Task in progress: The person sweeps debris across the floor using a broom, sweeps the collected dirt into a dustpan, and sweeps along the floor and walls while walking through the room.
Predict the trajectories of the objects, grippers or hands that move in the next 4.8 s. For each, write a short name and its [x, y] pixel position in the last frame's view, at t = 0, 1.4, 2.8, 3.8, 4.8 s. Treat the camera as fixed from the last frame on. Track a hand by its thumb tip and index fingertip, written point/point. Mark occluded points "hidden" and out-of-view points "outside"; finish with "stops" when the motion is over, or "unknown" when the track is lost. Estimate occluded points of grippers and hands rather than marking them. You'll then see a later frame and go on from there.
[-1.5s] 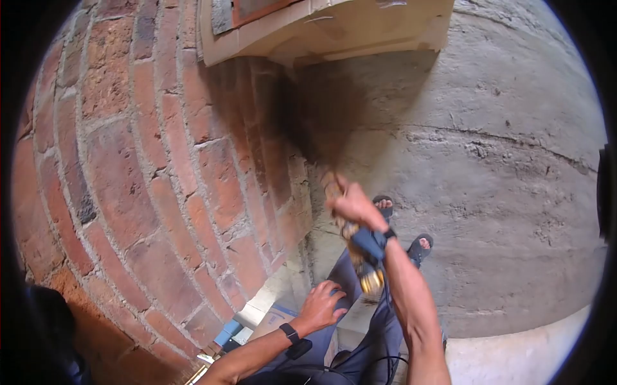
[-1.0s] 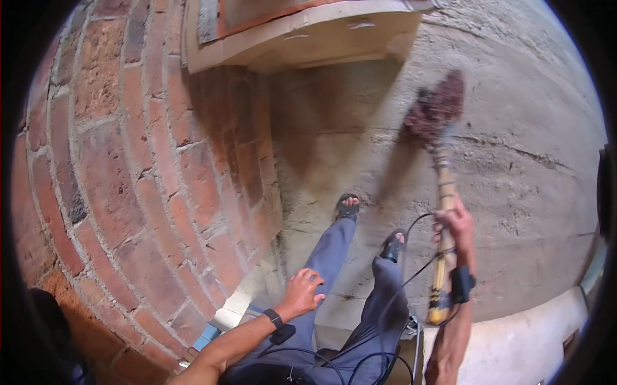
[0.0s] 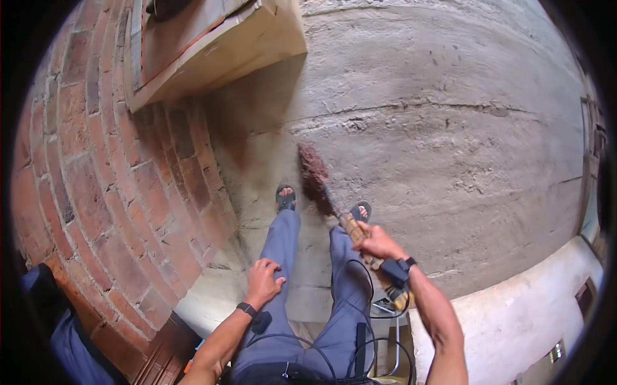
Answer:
short straw broom with reddish-brown bristles: [344, 217] [431, 70] [503, 238] [525, 110] [519, 188]
left hand: [283, 280]/[279, 269] [311, 165]/[327, 145] [444, 201]/[458, 176] [479, 164]/[478, 153] [496, 198]/[499, 186]
right hand: [355, 245]/[355, 220] [416, 50]/[410, 53] [491, 244]/[486, 243] [523, 115]/[514, 115] [519, 179]/[513, 183]

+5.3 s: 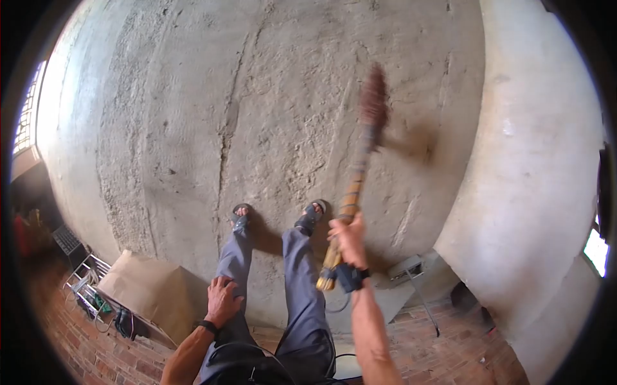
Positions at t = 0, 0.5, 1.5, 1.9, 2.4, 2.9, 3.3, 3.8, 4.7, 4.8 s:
short straw broom with reddish-brown bristles: [358, 178] [328, 162] [356, 108] [201, 105] [455, 79] [466, 92] [442, 53] [358, 33] [301, 6] [260, 15]
left hand: [241, 300]/[236, 287] [255, 299]/[250, 286] [297, 226]/[295, 199] [300, 224]/[294, 213] [334, 185]/[318, 153] [388, 189]/[361, 157] [389, 144]/[368, 111] [318, 118]/[305, 97] [302, 98]/[289, 82] [303, 111]/[289, 98]
right hand: [333, 220]/[345, 213] [303, 189]/[311, 189] [327, 132]/[335, 137] [197, 132]/[200, 135] [454, 99]/[453, 104] [454, 94]/[456, 102] [446, 71]/[443, 72] [334, 48]/[339, 55] [288, 20]/[298, 21] [254, 31]/[265, 32]

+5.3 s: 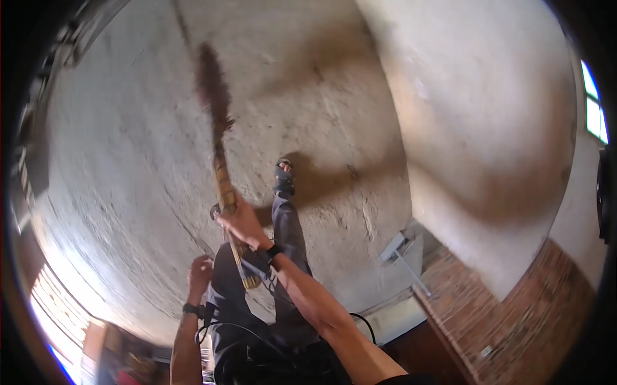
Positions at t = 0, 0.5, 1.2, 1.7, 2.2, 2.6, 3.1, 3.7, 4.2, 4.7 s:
short straw broom with reddish-brown bristles: [221, 168] [398, 209] [349, 122] [322, 79] [153, 139] [282, 42] [165, 69] outside outside [171, 12]
left hand: [209, 264]/[206, 257] [311, 241]/[309, 233] [267, 260]/[253, 231] [258, 239]/[247, 214] [252, 237]/[242, 225] [238, 221]/[226, 201] [253, 197]/[236, 177] [270, 165]/[251, 146] [259, 96]/[235, 70] [229, 68]/[212, 55]
right hand: [221, 216]/[226, 189] [379, 219]/[380, 220] [327, 140]/[336, 141] [302, 95]/[309, 94] [158, 167]/[165, 149] [277, 58]/[280, 60] [168, 90]/[175, 85] [313, 14]/[317, 10] [283, 1]/[289, 1] [177, 18]/[184, 17]

